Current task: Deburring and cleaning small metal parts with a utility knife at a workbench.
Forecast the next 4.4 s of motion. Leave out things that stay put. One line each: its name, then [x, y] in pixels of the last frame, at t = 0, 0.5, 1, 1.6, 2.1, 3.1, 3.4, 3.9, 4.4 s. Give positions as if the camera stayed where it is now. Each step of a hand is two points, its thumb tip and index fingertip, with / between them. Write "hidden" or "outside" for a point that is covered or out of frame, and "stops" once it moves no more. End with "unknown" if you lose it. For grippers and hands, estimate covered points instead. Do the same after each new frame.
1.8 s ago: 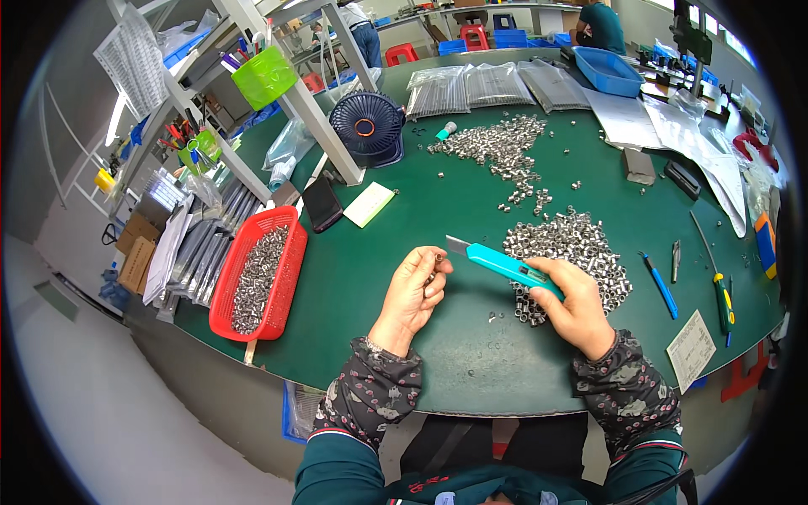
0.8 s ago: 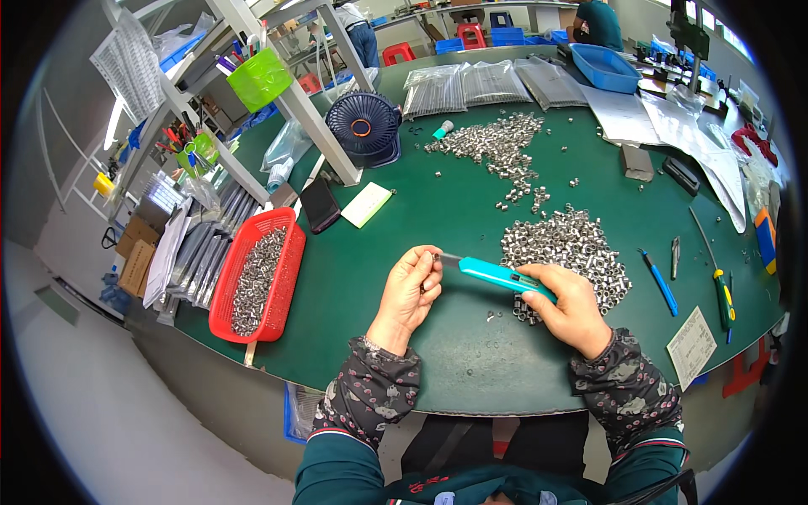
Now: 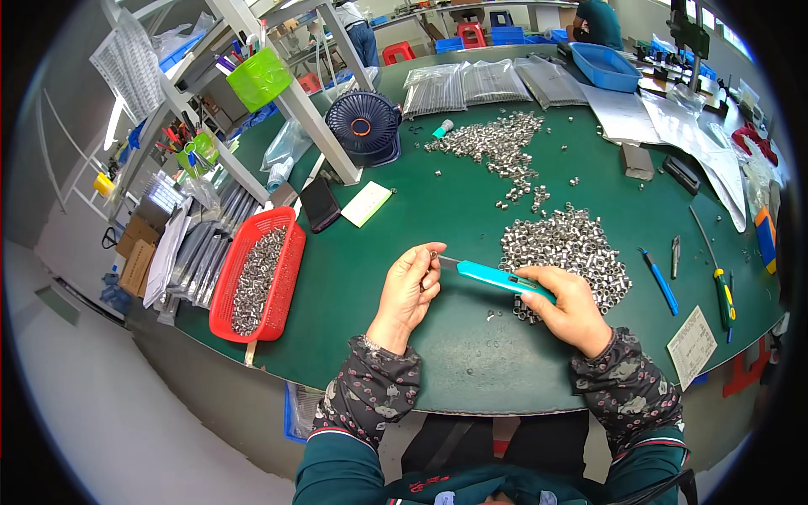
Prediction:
turquoise utility knife: [497, 278] [497, 280] [506, 259] [500, 272] [512, 257] [536, 222] [543, 221] [530, 227] [522, 237]
small metal sleeve: [434, 255] [438, 259] [434, 254] [436, 252] [438, 255] [287, 235] hidden hidden hidden
left hand: [424, 250]/[440, 246] [429, 253]/[442, 250] [425, 251]/[440, 248] [430, 253]/[435, 247] [437, 257]/[438, 248] [280, 237]/[280, 233] [247, 278]/[248, 277] [477, 276]/[477, 256] [485, 260]/[481, 254]
right hand: [525, 297]/[521, 274] [525, 298]/[519, 278] [535, 289]/[536, 259] [527, 294]/[525, 269] unknown

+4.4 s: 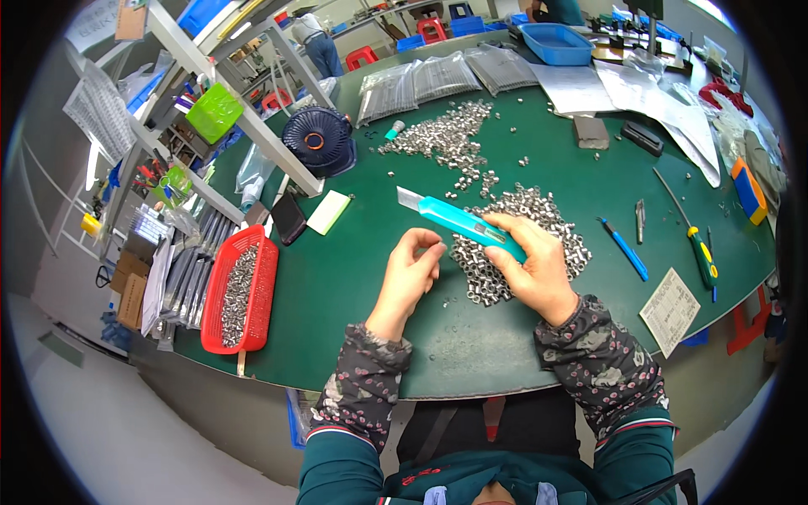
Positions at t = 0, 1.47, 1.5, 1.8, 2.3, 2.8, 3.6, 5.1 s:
turquoise utility knife: [463, 223] [455, 258] stops
small metal sleeve: [442, 242] [397, 247] [396, 246] [393, 244] [394, 250] [396, 255] [397, 256] [398, 247]
left hand: [442, 250]/[438, 246] [390, 247]/[402, 238] [390, 246]/[401, 238] [387, 244]/[399, 237] [383, 244]/[398, 244] [385, 243]/[402, 252] [388, 242]/[399, 263] [392, 246]/[398, 242]
right hand: [490, 250]/[492, 220] [486, 275]/[481, 249] stops

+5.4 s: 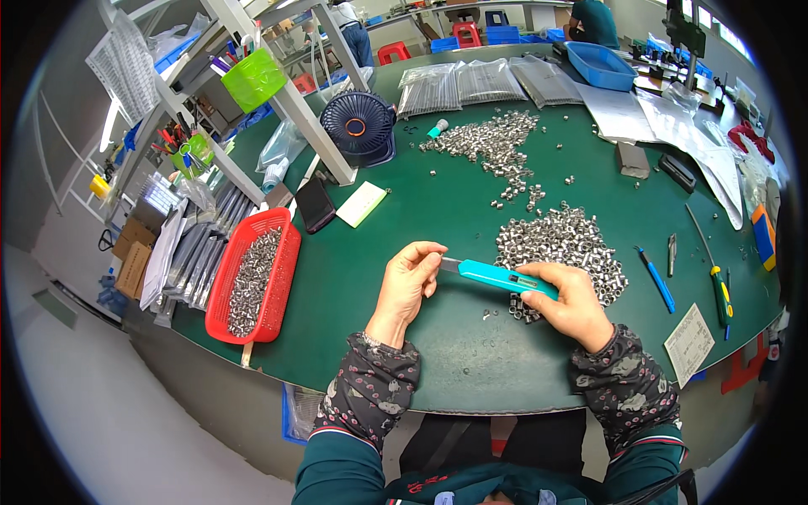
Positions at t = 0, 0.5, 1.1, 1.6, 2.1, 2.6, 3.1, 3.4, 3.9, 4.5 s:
turquoise utility knife: [499, 278] [526, 233] [517, 239] [503, 264] [497, 268] [496, 273] [494, 271] [494, 270] [494, 270] hidden
left hand: [436, 252]/[441, 249] [469, 270]/[469, 264] [481, 262]/[477, 258] [428, 246]/[434, 235] [424, 237]/[435, 236] [427, 240]/[437, 240] [425, 239]/[437, 243] [425, 237]/[436, 245] [426, 236]/[436, 250] [427, 236]/[433, 255]
right hand: [525, 299]/[523, 270] [545, 264]/[550, 233] [540, 269]/[543, 238] [529, 289]/[526, 261] [524, 291]/[521, 266] [523, 293]/[517, 273] [523, 290]/[520, 266] stops

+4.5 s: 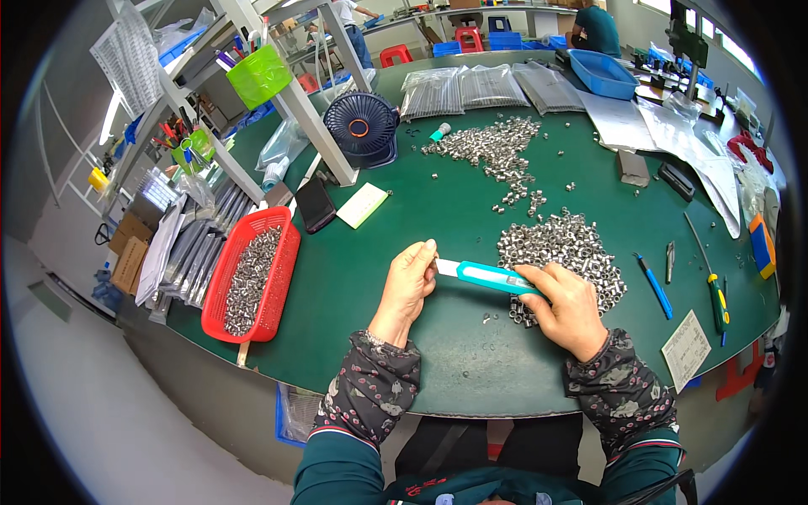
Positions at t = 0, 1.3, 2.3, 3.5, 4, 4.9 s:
small metal sleeve: [434, 256] [434, 248] [436, 250] [421, 239] [430, 240] [442, 252]
left hand: [428, 240]/[434, 259] [424, 242]/[432, 249] [426, 248]/[435, 247] [411, 236]/[419, 242] [419, 238]/[431, 239] [435, 248]/[446, 248]

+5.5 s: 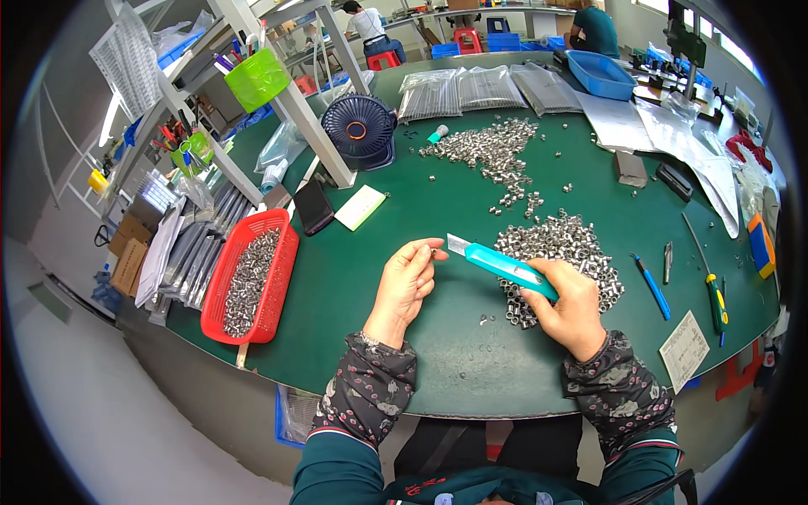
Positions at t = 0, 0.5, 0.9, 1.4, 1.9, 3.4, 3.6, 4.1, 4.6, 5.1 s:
turquoise utility knife: [504, 266] [499, 275] [497, 277] [513, 248] [516, 248] [498, 277] stops
left hand: [425, 245]/[437, 245] [430, 248]/[436, 246] [431, 250]/[436, 243] [418, 250]/[425, 251] [501, 317]/[505, 308] [431, 252]/[437, 244] [434, 252]/[440, 246] [433, 250]/[441, 252] [431, 249]/[440, 255] [430, 247]/[438, 258]
right hand: [526, 292]/[532, 267] [521, 299]/[527, 274] [519, 300]/[524, 276] [535, 280]/[544, 254] [537, 279]/[546, 252] [521, 300]/[524, 276] stops

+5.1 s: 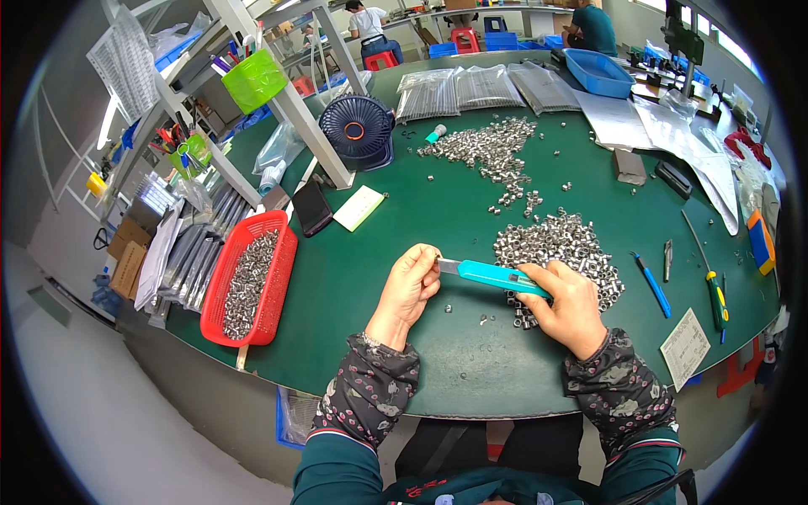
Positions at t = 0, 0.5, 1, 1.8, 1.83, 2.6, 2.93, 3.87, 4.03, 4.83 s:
turquoise utility knife: [496, 276] [493, 277] [490, 282] [504, 249] [504, 244] [507, 261] [501, 270] [502, 269] [499, 274] [503, 268]
left hand: [428, 247]/[436, 258] [425, 244]/[433, 263] [429, 250]/[430, 272] [426, 247]/[416, 277] [426, 246]/[417, 276] [425, 249]/[435, 246] [425, 248]/[438, 245] [428, 248]/[439, 246] [429, 247]/[439, 245] [428, 249]/[436, 239]
right hand: [523, 296]/[526, 271] [522, 298]/[524, 273] [523, 301]/[523, 273] [537, 284]/[533, 253] [538, 283]/[533, 252] [527, 287]/[534, 265] [523, 292]/[527, 276] [526, 291]/[531, 268] [521, 298]/[524, 276] [524, 291]/[529, 269]

